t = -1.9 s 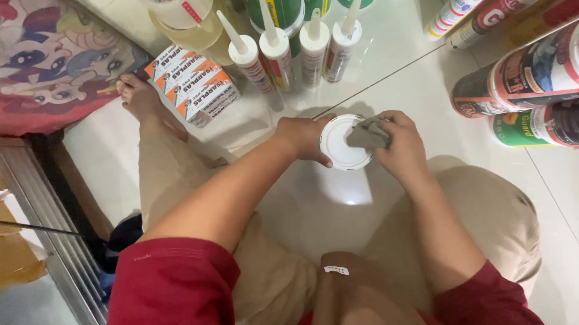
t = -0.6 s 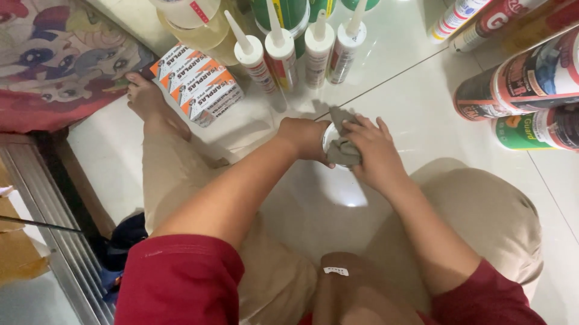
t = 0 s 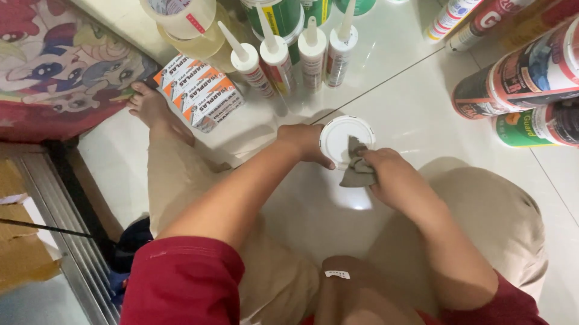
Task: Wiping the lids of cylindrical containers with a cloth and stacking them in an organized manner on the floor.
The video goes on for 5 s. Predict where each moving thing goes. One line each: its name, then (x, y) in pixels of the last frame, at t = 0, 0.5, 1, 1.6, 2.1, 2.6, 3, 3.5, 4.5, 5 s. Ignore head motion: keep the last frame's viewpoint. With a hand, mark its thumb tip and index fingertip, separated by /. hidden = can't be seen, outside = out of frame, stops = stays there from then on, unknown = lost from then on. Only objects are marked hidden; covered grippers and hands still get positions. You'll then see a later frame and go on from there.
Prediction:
grey-green cloth: (357, 166) (364, 148) (388, 123) (353, 168) (336, 168) (367, 157) (353, 175) (352, 126) (431, 138) (427, 123)
black and red tub with white lid: (346, 141) (345, 142) (346, 144) (349, 144) (349, 142) (349, 145) (349, 145) (343, 149) (432, 82) (443, 63)
left hand: (331, 167)/(323, 138) (328, 170)/(326, 144) (330, 171)/(323, 137) (332, 166)/(323, 124) (328, 161)/(324, 122) (330, 165)/(325, 124) (330, 165)/(323, 124) (326, 167)/(323, 127) (448, 92)/(428, 41) (455, 69)/(427, 37)
right hand: (375, 186)/(361, 160) (374, 169)/(368, 145) (376, 136)/(389, 114) (370, 179)/(366, 161) (354, 172)/(343, 160) (388, 164)/(374, 150) (378, 177)/(358, 163) (364, 138)/(360, 120) (430, 147)/(441, 126) (414, 105)/(438, 92)

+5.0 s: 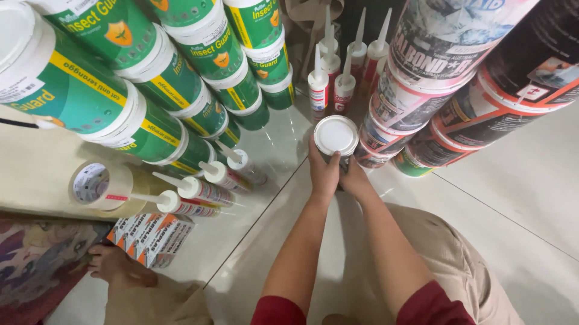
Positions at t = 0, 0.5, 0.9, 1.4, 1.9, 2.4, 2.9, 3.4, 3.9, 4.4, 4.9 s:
grey-green cloth: (344, 190) (334, 180) (199, 157) (102, 123) (252, 194) (323, 283) (331, 239) (308, 221) (301, 226) (289, 234) (293, 224)
black and red tub with white lid: (336, 143) (347, 140) (341, 147) stops
green Insect Guard tub with white lid: (52, 77) (52, 77) (62, 103) (65, 101) (212, 136) (301, 260) (294, 247) (297, 240) (291, 241) (284, 245) (284, 244)
left hand: (338, 150)/(311, 135) (273, 182)/(273, 165) (118, 124)/(28, 107) (127, 148)/(30, 99) (256, 201)/(206, 193) (326, 306)/(306, 271) (289, 276)/(277, 228) (296, 256)/(281, 213) (283, 257)/(274, 220) (276, 266)/(266, 229) (281, 268)/(269, 228)
right hand: (333, 175)/(350, 157) (334, 167)/(342, 169) (183, 140)/(197, 109) (109, 139)/(61, 78) (236, 182)/(238, 147) (324, 286)/(322, 257) (332, 246)/(316, 222) (309, 225)/(312, 214) (303, 233)/(296, 226) (286, 237)/(280, 229) (273, 249)/(273, 251)

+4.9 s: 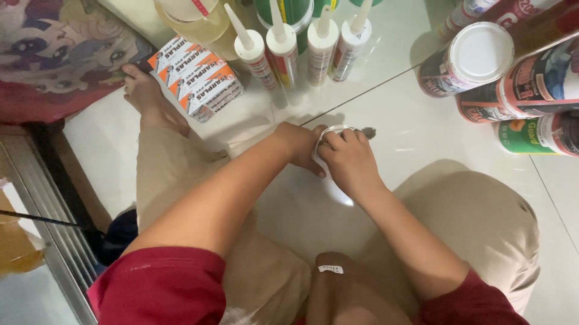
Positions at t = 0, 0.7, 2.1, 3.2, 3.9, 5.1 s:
grey-green cloth: (365, 134) (331, 150) (346, 134) (362, 164) (336, 145) (351, 143)
left hand: (323, 175)/(322, 129) (322, 174)/(320, 131) (324, 175)/(323, 130) (326, 169)/(323, 125) (327, 175)/(321, 138) (334, 174)/(318, 152)
right hand: (326, 152)/(325, 154) (334, 158)/(327, 139) (347, 146)/(342, 130) (369, 179)/(368, 157) (330, 151)/(328, 137) (349, 152)/(346, 134)

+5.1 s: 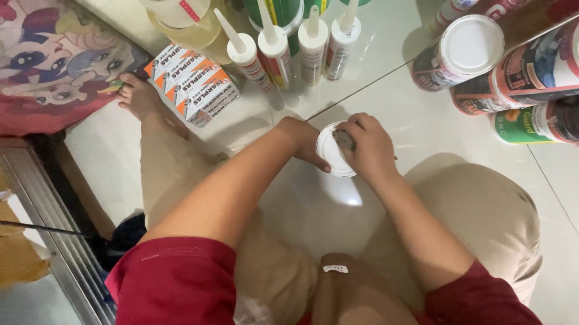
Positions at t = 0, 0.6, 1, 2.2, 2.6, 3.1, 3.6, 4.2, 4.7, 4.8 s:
grey-green cloth: (344, 139) (354, 137) (344, 163) (331, 148) (354, 136) (361, 153) (334, 135) (344, 135) (359, 166) (365, 150)
left hand: (329, 170)/(313, 150) (332, 171)/(314, 149) (332, 173)/(316, 147) (330, 170)/(314, 150) (331, 171)/(315, 150) (331, 171)/(314, 150) (331, 170)/(313, 150) (330, 171)/(312, 151) (307, 177)/(312, 145) (311, 168)/(304, 143)
right hand: (342, 148)/(339, 130) (355, 146)/(350, 130) (348, 170)/(338, 156) (338, 159)/(330, 146) (357, 149)/(352, 132) (366, 164)/(358, 150) (341, 144)/(329, 128) (346, 142)/(337, 129) (370, 178)/(352, 166) (367, 160)/(357, 147)

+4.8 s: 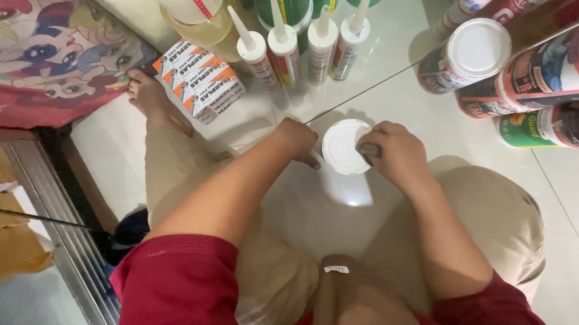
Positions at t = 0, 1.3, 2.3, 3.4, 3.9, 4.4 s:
grey-green cloth: (370, 150) (359, 166) (362, 142) (388, 121) (369, 130) (365, 119)
green Insect Guard tub with white lid: (348, 147) (347, 146) (346, 146) (347, 145) (335, 139) (345, 133)
left hand: (316, 168)/(309, 142) (331, 127)/(331, 124) (330, 124)/(331, 124) (332, 121)/(335, 117) (323, 107)/(328, 105) (349, 167)/(348, 97)
right hand: (372, 160)/(362, 147) (362, 173)/(353, 161) (363, 145)/(359, 135) (378, 119)/(376, 107) (373, 115)/(363, 108) (360, 117)/(364, 104)

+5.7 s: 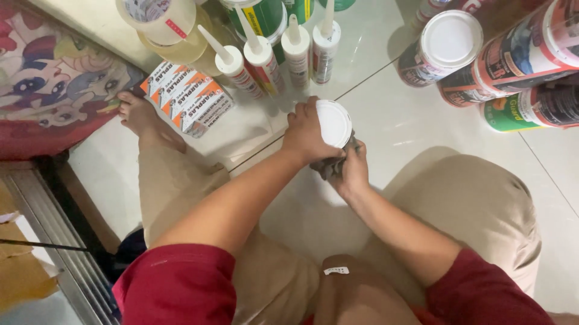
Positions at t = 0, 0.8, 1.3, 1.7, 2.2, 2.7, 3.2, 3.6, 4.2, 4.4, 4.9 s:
grey-green cloth: (333, 164) (322, 177) (357, 127) (325, 180) (352, 139) (315, 184) (337, 128) (342, 104) (326, 140) (321, 140) (322, 142)
green Insect Guard tub with white lid: (329, 129) (328, 133) (333, 130) (333, 132) (332, 127) (316, 131) (319, 124) (327, 125) (309, 143) (311, 145) (319, 146)
left hand: (338, 154)/(314, 100) (317, 157)/(326, 98) (307, 165)/(329, 103) (318, 157)/(335, 95) (315, 157)/(323, 97) (313, 153)/(354, 123) (321, 139)/(318, 97) (325, 140)/(314, 97) (320, 135)/(293, 108) (312, 129)/(287, 132) (314, 118)/(302, 116)
right hand: (346, 136)/(348, 139) (341, 148)/(340, 153) (359, 109)/(362, 114) (343, 152)/(338, 155) (358, 120)/(358, 121) (319, 161)/(317, 158) (337, 124)/(341, 111) (351, 114)/(347, 104) (323, 150)/(315, 135) (325, 150)/(317, 134) (327, 149)/(318, 130)

